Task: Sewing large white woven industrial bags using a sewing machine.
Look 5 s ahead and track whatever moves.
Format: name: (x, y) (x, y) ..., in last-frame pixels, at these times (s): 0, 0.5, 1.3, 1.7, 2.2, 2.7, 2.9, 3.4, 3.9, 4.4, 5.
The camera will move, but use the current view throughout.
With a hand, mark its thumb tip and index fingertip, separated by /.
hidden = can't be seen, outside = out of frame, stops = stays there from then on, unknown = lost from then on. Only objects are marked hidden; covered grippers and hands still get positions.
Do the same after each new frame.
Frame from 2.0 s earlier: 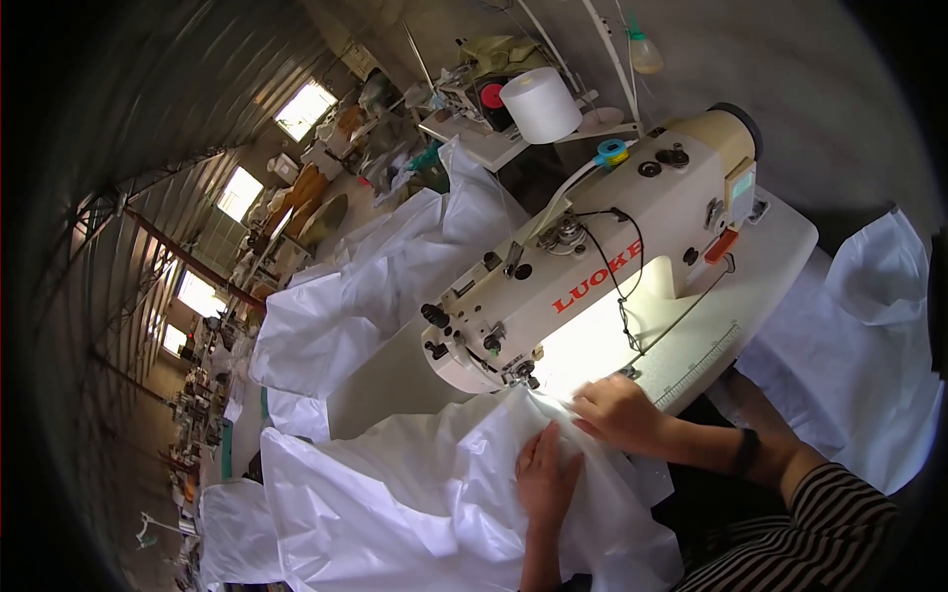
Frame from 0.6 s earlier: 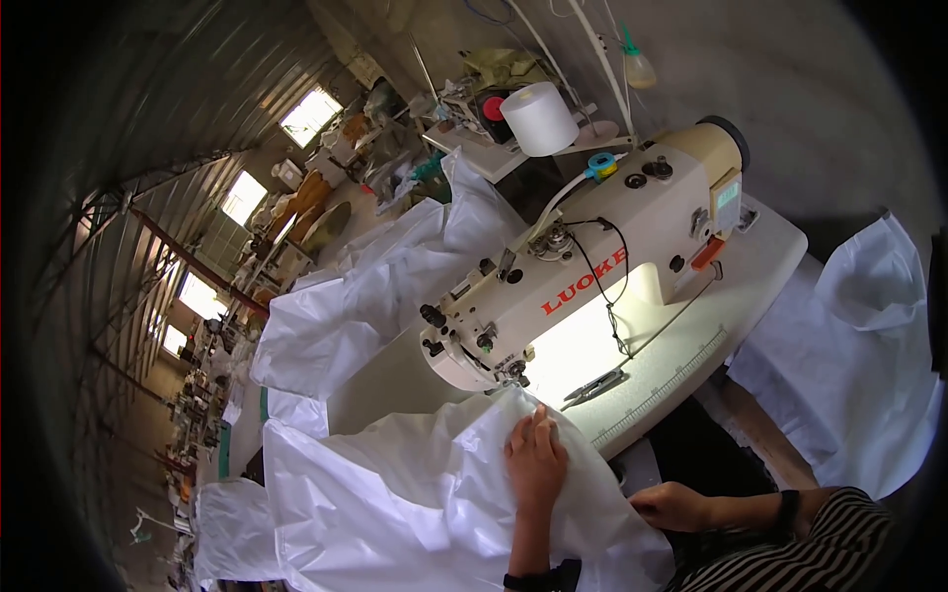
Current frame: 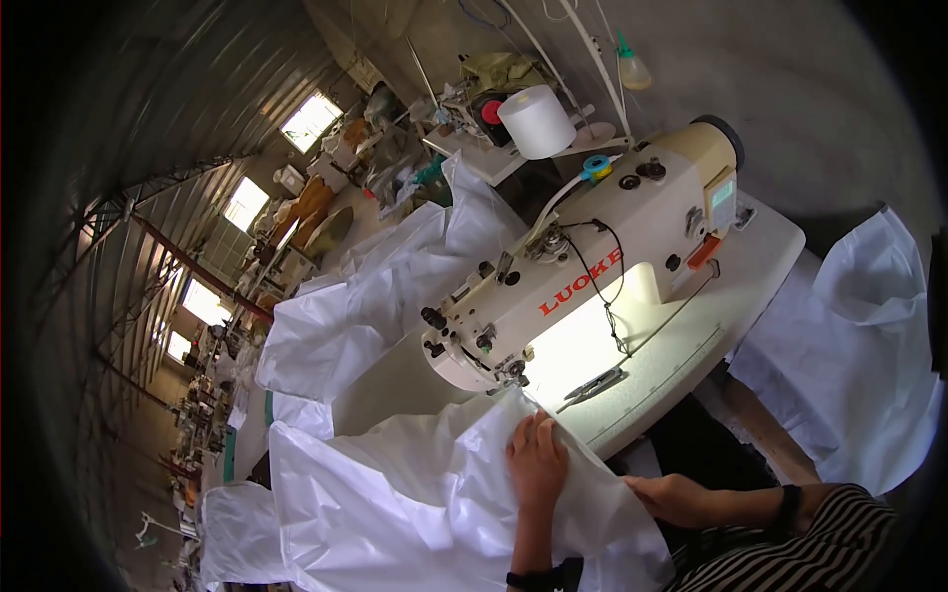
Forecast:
large white woven bag: (441, 496) (440, 495) (438, 498) (439, 496) (438, 496) (437, 494) (429, 492) (433, 493) (446, 500) (438, 506) (434, 516)
metal thread snips: (595, 385) (595, 385) (595, 385) (595, 385) (595, 385) (595, 385) (595, 385) (612, 379) (631, 354) stops
left hand: (554, 441)/(551, 425) (547, 430)/(544, 417) (543, 421)/(533, 400) (545, 425)/(537, 404) (544, 429)/(538, 406) (535, 429)/(536, 406) (519, 423)/(522, 406) (483, 477)/(465, 460) (596, 553)/(590, 549) (516, 591)/(512, 588) outside
right hand: (633, 503)/(620, 482) (575, 439)/(575, 431) (553, 421)/(551, 416) (554, 408)/(553, 405) (547, 403)/(545, 400) (566, 436)/(556, 420) (551, 425)/(539, 408) (604, 372)/(607, 367) (610, 575)/(603, 571) (604, 550)/(593, 535) (624, 564)/(615, 564)

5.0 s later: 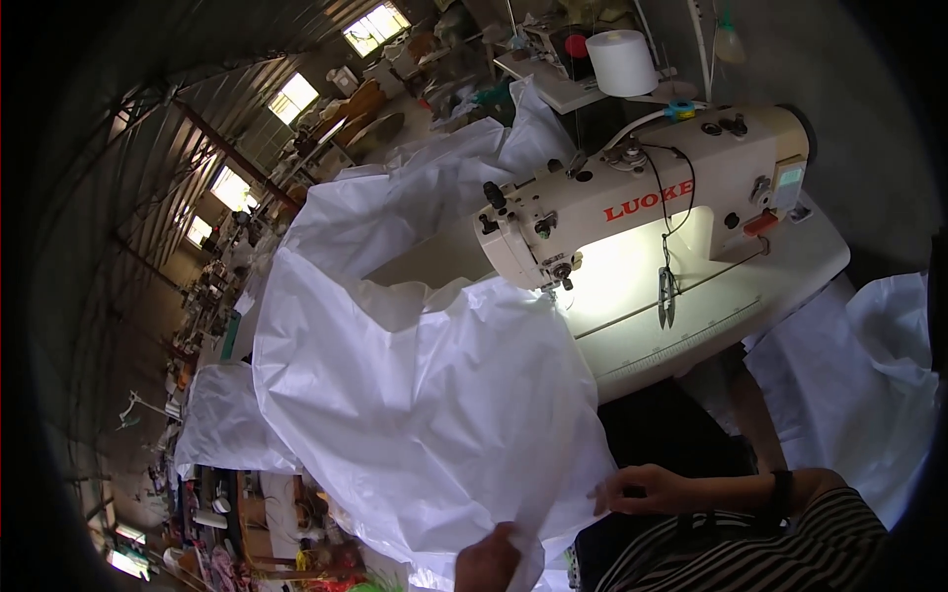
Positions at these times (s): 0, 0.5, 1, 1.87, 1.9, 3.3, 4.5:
large white woven bag: (432, 411) (442, 413) (439, 413) (440, 410) (441, 411) (443, 380) (434, 392)
left hand: (507, 544)/(511, 533) (570, 553)/(576, 548) (534, 551)/(537, 546) (611, 543)/(608, 545) (623, 541)/(621, 544) (482, 413)/(454, 395) (483, 526)/(482, 518)
right hand: (612, 509)/(603, 508) (582, 591)/(570, 581) (585, 508)/(588, 503) (594, 471)/(580, 452) (585, 465)/(572, 440) (608, 503)/(603, 501) (611, 461)/(618, 445)

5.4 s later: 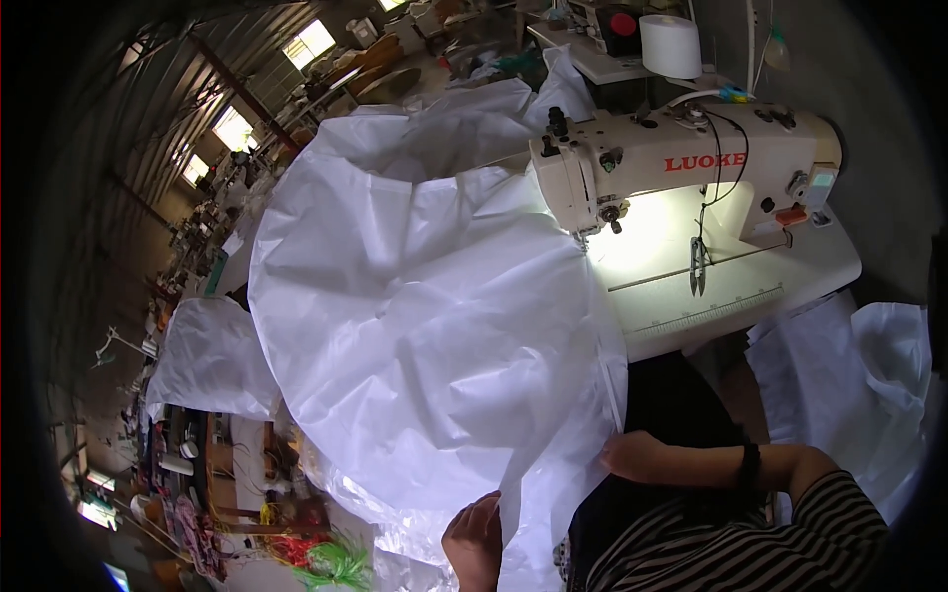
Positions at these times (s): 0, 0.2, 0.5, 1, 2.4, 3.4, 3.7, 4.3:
large white woven bag: (437, 343) (435, 342) (437, 340) (434, 342) (445, 346) (452, 354) (448, 343) (443, 311)
left hand: (494, 508)/(495, 499) (496, 510)/(497, 501) (501, 511)/(503, 503) (513, 522)/(514, 515) (554, 529)/(559, 523) (587, 536)/(592, 528) (610, 534)/(612, 525) (604, 467)/(614, 452)
right hand: (617, 472)/(619, 464) (605, 464)/(609, 470) (592, 430)/(591, 432) (602, 436)/(608, 422) (571, 556)/(546, 550) (621, 575)/(609, 569) (597, 505)/(580, 468) (601, 357)/(601, 325)

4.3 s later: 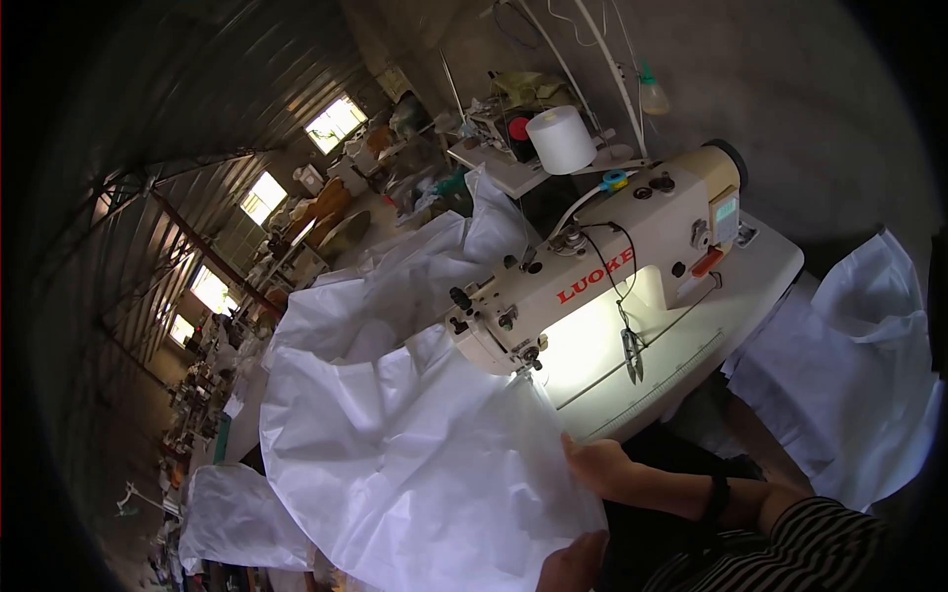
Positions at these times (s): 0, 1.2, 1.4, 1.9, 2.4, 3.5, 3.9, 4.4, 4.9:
large white woven bag: (427, 466) (430, 470) (432, 467) (437, 470) (436, 471) (447, 467) (446, 467) (442, 468) (436, 469)
left hand: (595, 550)/(600, 536) (559, 521)/(548, 512) (564, 526)/(558, 523) (590, 517)/(547, 504) (578, 525)/(561, 516) (626, 508)/(617, 504) (618, 499)/(612, 504) (634, 497)/(632, 502) (563, 548)/(550, 551)
right hand: (575, 461)/(568, 435) (611, 545)/(607, 543) (598, 545)/(596, 540) (619, 535)/(618, 541) (615, 539)/(615, 542) (627, 492)/(625, 485) (642, 520)/(656, 515) (623, 472)/(622, 455) (629, 482)/(610, 456)

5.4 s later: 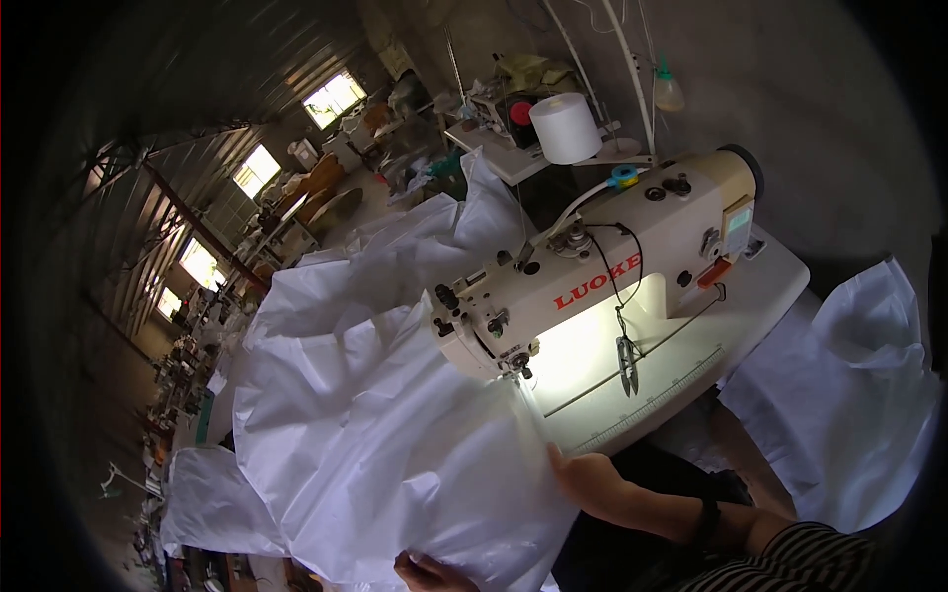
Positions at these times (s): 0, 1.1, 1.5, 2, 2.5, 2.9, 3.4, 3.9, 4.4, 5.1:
large white woven bag: (400, 451) (381, 437) (379, 441) (381, 436) (377, 438) (373, 432) (366, 434) (361, 442) (370, 479) (388, 457)
left hand: (414, 552)/(413, 551) (518, 415)/(503, 397) (534, 401)/(497, 387) (541, 415)/(506, 394) (545, 416)/(506, 392) (548, 416)/(507, 391) (551, 414)/(511, 390) (507, 445)/(494, 431) outside (498, 404)/(492, 383)
right hand: (570, 471)/(557, 442) (543, 428)/(537, 405) (542, 364)/(542, 370) (541, 357)/(544, 369) (550, 367)/(552, 371) (713, 174)/(709, 163) (744, 153)/(748, 142) (754, 247)/(751, 243) (549, 464)/(517, 441) (568, 475)/(563, 467)

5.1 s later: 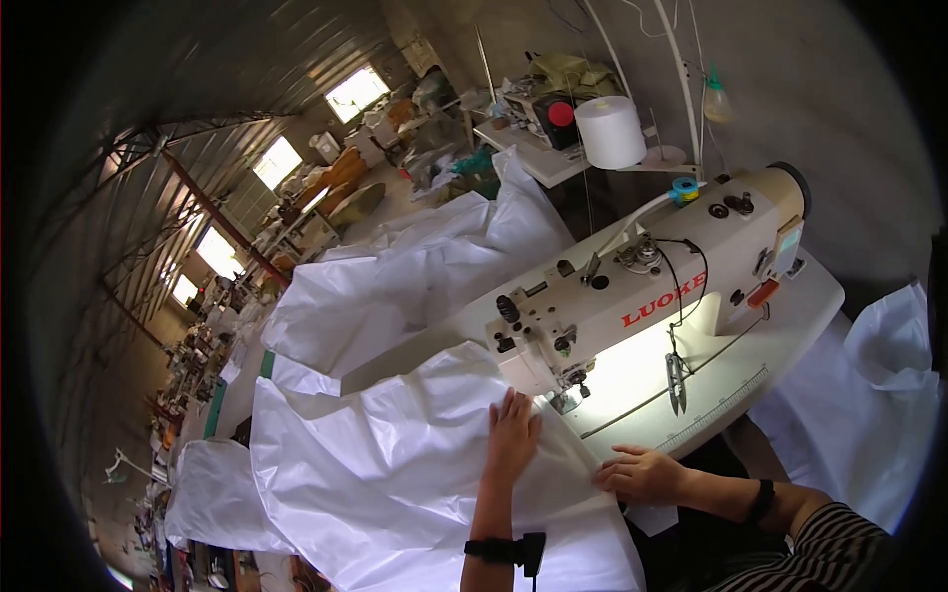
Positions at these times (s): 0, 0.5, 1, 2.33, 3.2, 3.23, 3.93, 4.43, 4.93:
metal thread snips: (675, 382) (675, 382) (675, 382) (682, 404) (666, 481) (669, 477) (659, 427) hidden hidden
left hand: (537, 418)/(531, 396) (542, 400)/(539, 383) (506, 400)/(502, 391) (550, 473)/(545, 472) (614, 476)/(623, 469) (617, 474)/(626, 465) (547, 422)/(546, 425) (541, 414)/(539, 415) (540, 412)/(538, 423)
right hand: (609, 493)/(604, 486) (609, 473)/(598, 463) (627, 477)/(612, 470) (668, 411)/(667, 407) (658, 492)/(660, 480) (660, 489)/(663, 476) (655, 439)/(654, 414) (787, 178)/(788, 168) (777, 160)/(779, 173)

